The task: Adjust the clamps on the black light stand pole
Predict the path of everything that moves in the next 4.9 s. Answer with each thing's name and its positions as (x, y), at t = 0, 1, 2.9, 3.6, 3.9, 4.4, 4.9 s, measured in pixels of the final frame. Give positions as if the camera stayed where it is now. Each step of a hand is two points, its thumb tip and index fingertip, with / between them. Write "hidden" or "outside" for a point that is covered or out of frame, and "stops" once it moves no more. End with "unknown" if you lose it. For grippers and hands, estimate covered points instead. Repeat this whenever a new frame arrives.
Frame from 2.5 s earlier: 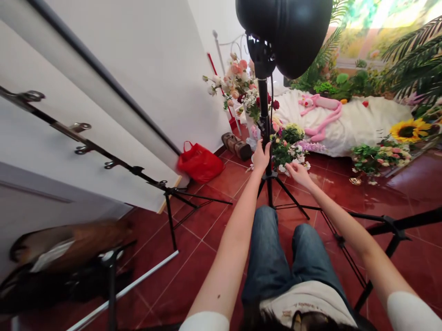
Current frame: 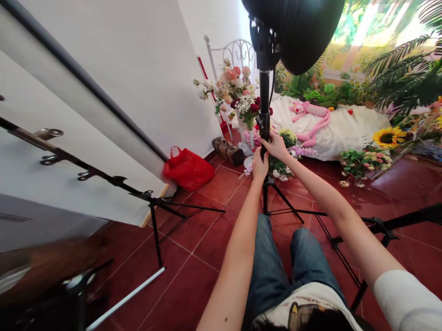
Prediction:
black light stand with dome reflector lamp: (264, 120) (266, 104) (264, 106) (264, 104) (264, 106) (331, 150) (331, 150)
black light stand with ZHEYU studio light: (414, 218) (414, 218) (414, 218) (414, 218) (414, 218) (414, 218) outside
left hand: (267, 151)/(264, 147) (268, 150)/(264, 147) (267, 151)/(265, 148) (268, 151)/(265, 148) (268, 151)/(264, 147) (310, 174)/(305, 169) outside
right hand: (256, 138)/(260, 137) (274, 145)/(270, 145) (272, 140)/(270, 145) (275, 158)/(277, 154) (313, 203)/(309, 201) (389, 220)/(386, 214) outside

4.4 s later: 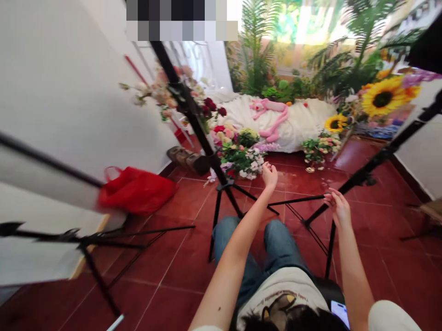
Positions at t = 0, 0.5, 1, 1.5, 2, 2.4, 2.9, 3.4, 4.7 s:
black light stand with ZHEYU studio light: (387, 153) (398, 154) (399, 156) (400, 156) (400, 154) (405, 147) (426, 129) stops
left hand: (270, 168)/(266, 164) (383, 172)/(380, 166) (382, 173)/(378, 169) (386, 174)/(380, 170) (379, 175)/(377, 167) (378, 173)/(377, 168) (380, 172)/(377, 166) stops
right hand: (335, 196)/(334, 192) (385, 209)/(383, 205) (385, 184)/(379, 185) (376, 185)/(380, 188) (371, 166)/(392, 151) (384, 148)/(394, 139) (406, 128)/(432, 117) (385, 179)/(390, 173) (374, 190)/(380, 192)

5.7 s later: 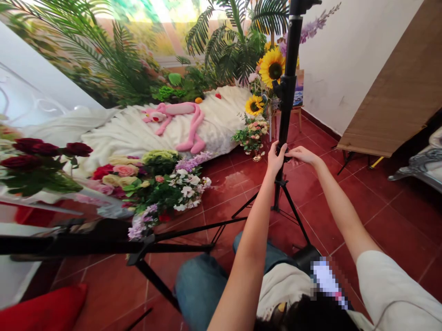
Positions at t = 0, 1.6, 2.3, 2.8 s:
black light stand with dome reflector lamp: (35, 245) (35, 245) outside outside
black light stand with ZHEYU studio light: (287, 94) (257, 185) stops
left hand: (286, 144)/(283, 142) (24, 255)/(22, 261) (20, 247)/(45, 238) (12, 251)/(45, 236)
right hand: (283, 156)/(289, 163) (173, 191)/(187, 196) (30, 228)/(70, 225) unknown

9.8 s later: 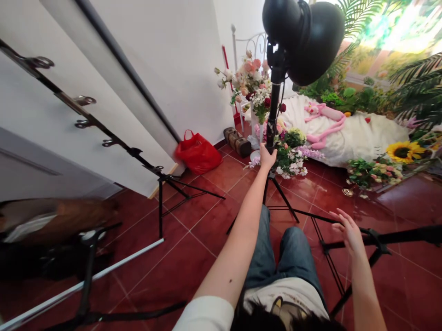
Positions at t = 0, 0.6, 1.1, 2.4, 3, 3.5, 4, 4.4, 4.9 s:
black light stand with dome reflector lamp: (271, 127) (276, 148) stops
black light stand with ZHEYU studio light: (414, 235) (414, 235) outside outside outside outside outside outside outside
left hand: (277, 150)/(270, 146) (336, 184)/(335, 179) outside outside outside outside unknown
right hand: (336, 213)/(335, 207) (409, 257)/(406, 254) outside outside outside outside outside outside (441, 244)/outside

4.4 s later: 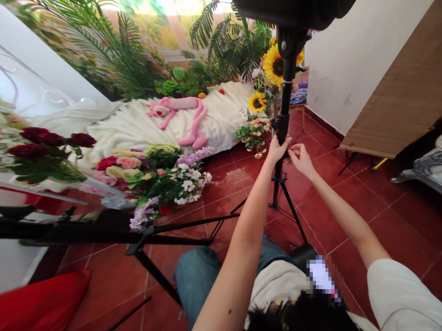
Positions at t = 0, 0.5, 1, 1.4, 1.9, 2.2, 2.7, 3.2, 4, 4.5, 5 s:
black light stand with dome reflector lamp: (55, 230) (55, 230) (55, 230) (55, 230) (55, 230) (55, 230) (55, 230) (55, 230) (55, 230) outside outside
black light stand with ZHEYU studio light: (282, 124) (282, 124) (282, 125) (283, 126) (282, 125) (282, 125) (283, 127) (287, 127) (253, 165) stops
left hand: (292, 137)/(288, 135) (292, 137)/(288, 135) (292, 136)/(288, 134) (291, 137)/(287, 136) (291, 138)/(287, 137) (291, 138)/(286, 137) (292, 137)/(287, 137) (285, 143)/(283, 138) (81, 224)/(89, 228) (60, 226)/(48, 230) (60, 228)/(47, 231)
right hand: (287, 150)/(292, 149) (282, 159)/(290, 158) (290, 144)/(290, 159) (291, 146)/(291, 162) (288, 156)/(292, 151) (287, 154)/(287, 154) (285, 153)/(290, 154) (286, 151)/(289, 151) (192, 181)/(203, 184) (64, 213)/(84, 222) (53, 216)/(62, 210)

